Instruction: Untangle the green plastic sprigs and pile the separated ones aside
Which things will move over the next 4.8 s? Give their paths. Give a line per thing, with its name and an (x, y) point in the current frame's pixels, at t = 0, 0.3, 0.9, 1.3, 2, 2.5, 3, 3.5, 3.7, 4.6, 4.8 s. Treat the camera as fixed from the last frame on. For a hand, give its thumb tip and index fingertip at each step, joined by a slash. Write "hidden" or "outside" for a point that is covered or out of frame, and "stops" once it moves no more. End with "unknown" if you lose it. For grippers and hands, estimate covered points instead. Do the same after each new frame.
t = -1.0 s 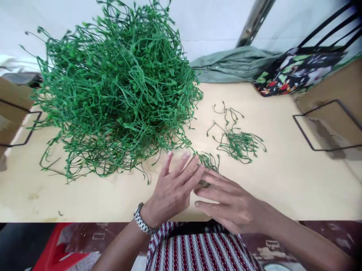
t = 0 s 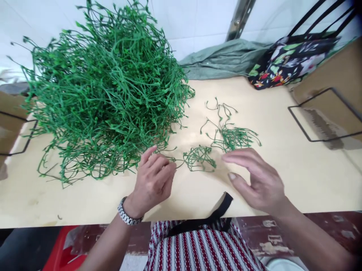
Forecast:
tangled green plastic sprig cluster: (197, 158) (191, 163) (198, 170) (197, 177) (199, 177) (199, 179) (197, 182) (182, 193) (188, 180) (195, 177) (194, 185)
small green plastic sprig: hidden hidden hidden hidden hidden hidden hidden (223, 163) (227, 148) hidden hidden
left hand: (172, 170)/(178, 170) (175, 166)/(179, 169) (189, 172)/(196, 173) (182, 182)/(193, 178) (195, 174)/(198, 177) (192, 173)/(193, 177) (194, 174)/(190, 184) (181, 174)/(182, 182) (188, 166)/(189, 167) (198, 169)/(194, 176) (201, 170)/(193, 179)
right hand: (223, 175)/(215, 159) (203, 172)/(196, 171) (208, 176)/(200, 173) (206, 176)/(201, 170) (204, 177)/(199, 170) (201, 172)/(195, 166) (202, 171)/(200, 174) (227, 162)/(225, 165) (230, 152)/(226, 144) (198, 170)/(200, 174) (196, 176)/(206, 181)

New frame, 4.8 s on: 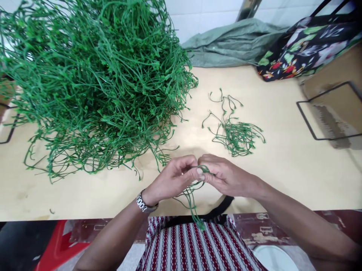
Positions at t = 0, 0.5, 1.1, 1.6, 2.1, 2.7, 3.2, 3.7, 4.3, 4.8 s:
tangled green plastic sprig cluster: (195, 184) (203, 175) (199, 163) (199, 160) (198, 177) (204, 185) (201, 177) (203, 192) (201, 173) (201, 161)
left hand: (204, 169)/(194, 178) (191, 147)/(186, 161) (203, 145)/(196, 158) (198, 168)/(195, 167) (193, 178)/(190, 189) (197, 190)/(193, 202) (195, 185)/(187, 190) (194, 200)/(185, 201) (191, 180)/(189, 185) (196, 169)/(191, 171)
right hand: (198, 175)/(208, 181) (213, 177)/(213, 186) (195, 180)/(194, 164) (203, 164)/(197, 158) (207, 178)/(210, 187) (215, 187)/(217, 197) (208, 177)/(212, 185) (212, 187)/(216, 192) (210, 172)/(201, 168) (206, 163)/(200, 161)

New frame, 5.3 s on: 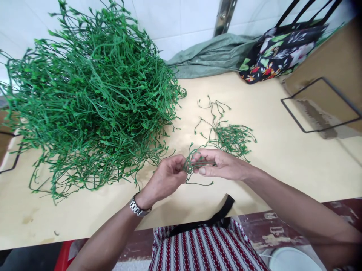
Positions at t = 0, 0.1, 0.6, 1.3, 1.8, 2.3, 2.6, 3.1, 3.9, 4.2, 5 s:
tangled green plastic sprig cluster: (192, 163) (192, 166) (193, 182) (183, 169) (186, 164) (187, 163) (188, 166) (192, 179) (189, 177) (185, 171) (184, 167)
left hand: (186, 176)/(185, 175) (185, 178)/(186, 178) (193, 182)/(182, 190) (183, 180)/(168, 188) (188, 168)/(184, 178) (193, 172)/(186, 175) (192, 173)/(185, 176) (194, 188)/(185, 192) (197, 185)/(184, 191) (186, 173)/(183, 181) (189, 171)/(188, 177)
right hand: (199, 173)/(194, 167) (199, 171)/(194, 168) (197, 177)/(204, 183) (221, 155)/(218, 159) (202, 164)/(197, 154) (192, 171)/(190, 171) (194, 170)/(192, 171) (200, 181)/(200, 187) (195, 181)/(196, 186) (192, 173)/(188, 173) (195, 174)/(191, 174)

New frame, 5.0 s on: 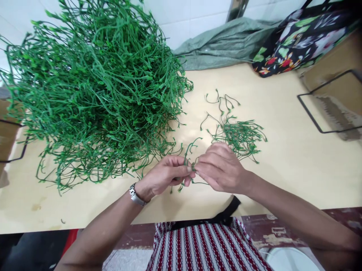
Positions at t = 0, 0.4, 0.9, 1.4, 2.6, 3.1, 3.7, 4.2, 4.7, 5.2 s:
tangled green plastic sprig cluster: (189, 165) (191, 161) (192, 164) (189, 160) (194, 162) (193, 164) (202, 188) (190, 151) (185, 158) (157, 182)
small green plastic sprig: hidden hidden hidden hidden hidden hidden hidden hidden (199, 166) (228, 147)
left hand: (195, 169)/(193, 176) (193, 167)/(191, 172) (191, 171)/(185, 175) (191, 162)/(190, 169) (190, 170)/(189, 179) (187, 171)/(185, 177) (198, 190)/(197, 203) (198, 152)/(195, 158) (194, 162)/(195, 168) (158, 185)/(165, 193)
right hand: (200, 172)/(197, 172) (198, 166)/(194, 163) (197, 167)/(197, 168) (197, 170)/(192, 162) (197, 173)/(195, 171) (200, 167)/(200, 168) (223, 178)/(220, 189) (217, 157)/(212, 137) (199, 171)/(200, 175) (233, 143)/(233, 133)

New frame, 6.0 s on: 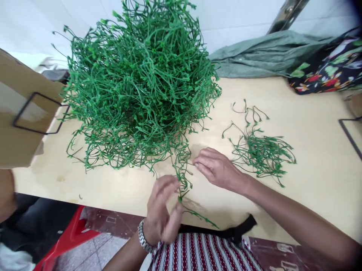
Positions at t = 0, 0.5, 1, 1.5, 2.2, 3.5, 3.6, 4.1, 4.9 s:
tangled green plastic sprig cluster: (183, 164) (183, 156) (226, 159) (230, 164) (220, 169) (231, 158) (228, 159) (224, 163) (213, 171)
left hand: (179, 201)/(183, 183) (180, 171)/(180, 156) (201, 183)/(214, 169) (213, 168)/(214, 174) (215, 166)/(219, 168) (219, 157)/(219, 160) (220, 157)/(219, 159) (224, 162)/(224, 164) (220, 165)/(216, 165)
right hand: (198, 165)/(193, 166) (187, 154)/(185, 154) (230, 172)/(225, 174) (235, 193)/(250, 156) (228, 167)/(224, 169) (233, 183)/(256, 126) (220, 183)/(223, 133) (220, 165)/(214, 154) (218, 167)/(219, 172)

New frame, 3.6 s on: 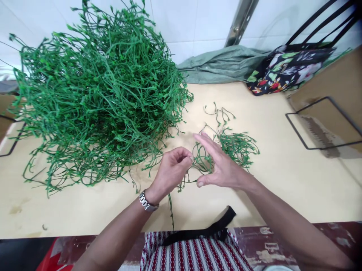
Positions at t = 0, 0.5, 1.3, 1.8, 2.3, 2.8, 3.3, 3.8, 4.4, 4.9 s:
tangled green plastic sprig cluster: (201, 160) (198, 164) (190, 172) (192, 174) (195, 183) (189, 177) (190, 176) (186, 174) (188, 182) (184, 181)
small green plastic sprig: hidden hidden hidden hidden (206, 147) (229, 142) hidden hidden hidden hidden
left hand: (193, 159)/(192, 161) (196, 163)/(197, 165) (192, 166)/(189, 167) (194, 167)/(188, 173) (197, 166)/(187, 178) (193, 158)/(189, 167) (193, 156)/(191, 160) (194, 154)/(188, 161) (193, 159)/(189, 167) (193, 152)/(189, 160)
right hand: (195, 184)/(193, 136) (195, 166)/(189, 157) (194, 169)/(196, 173) (202, 163)/(196, 166) (217, 143)/(210, 145) (224, 155)/(223, 125) (190, 174)/(188, 170) (191, 175)/(196, 176) (196, 171)/(204, 182) (202, 166)/(201, 171)

